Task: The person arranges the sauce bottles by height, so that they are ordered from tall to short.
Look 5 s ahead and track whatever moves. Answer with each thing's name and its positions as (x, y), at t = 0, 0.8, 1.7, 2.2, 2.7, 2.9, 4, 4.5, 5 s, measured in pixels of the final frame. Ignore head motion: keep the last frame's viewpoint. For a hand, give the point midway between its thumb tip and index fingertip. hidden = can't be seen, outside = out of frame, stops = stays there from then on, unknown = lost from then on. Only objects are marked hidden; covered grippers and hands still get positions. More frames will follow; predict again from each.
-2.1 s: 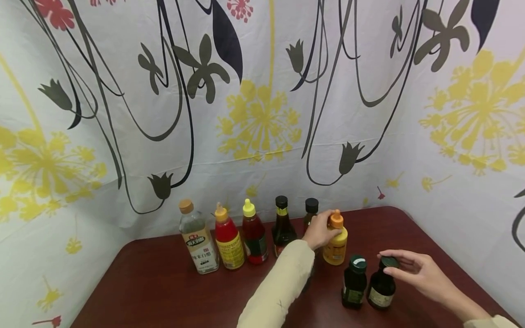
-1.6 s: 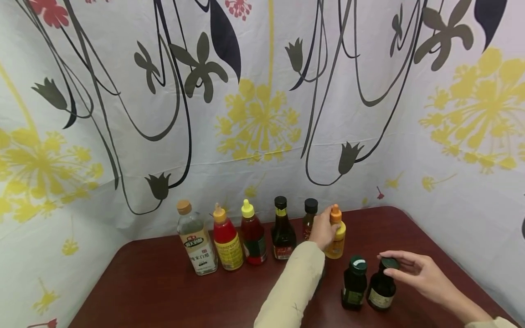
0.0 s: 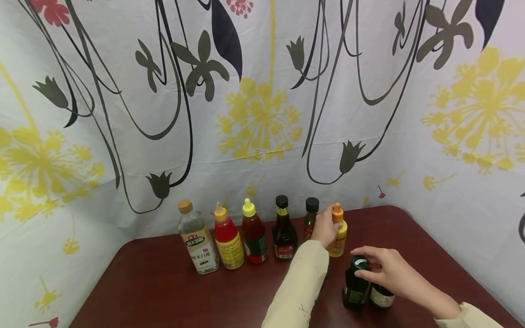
small dark bottle with green label and green-white cap: (356, 283) (362, 243) (360, 233) stops
right hand: (355, 264) (366, 223) (364, 213) (360, 212) (361, 210) (365, 202) (397, 210) (399, 250) (390, 261)

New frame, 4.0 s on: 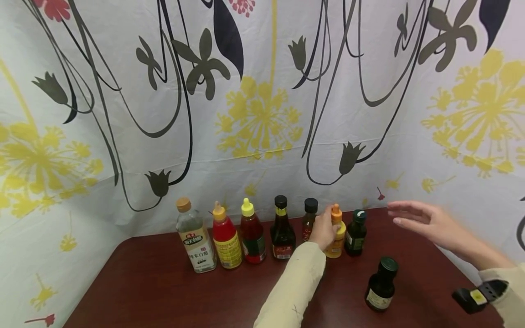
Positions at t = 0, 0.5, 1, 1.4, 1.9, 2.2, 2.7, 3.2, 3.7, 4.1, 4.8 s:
round dark bottle with cream label: (381, 285) (381, 285) (381, 285) (381, 285) (382, 285) (382, 285) (382, 278) (391, 259) (391, 247) (385, 239) (379, 236)
right hand: (397, 212) (398, 253) (389, 264) (387, 265) (387, 264) (388, 264) (388, 255) (396, 235) (395, 224) (390, 218) (384, 214)

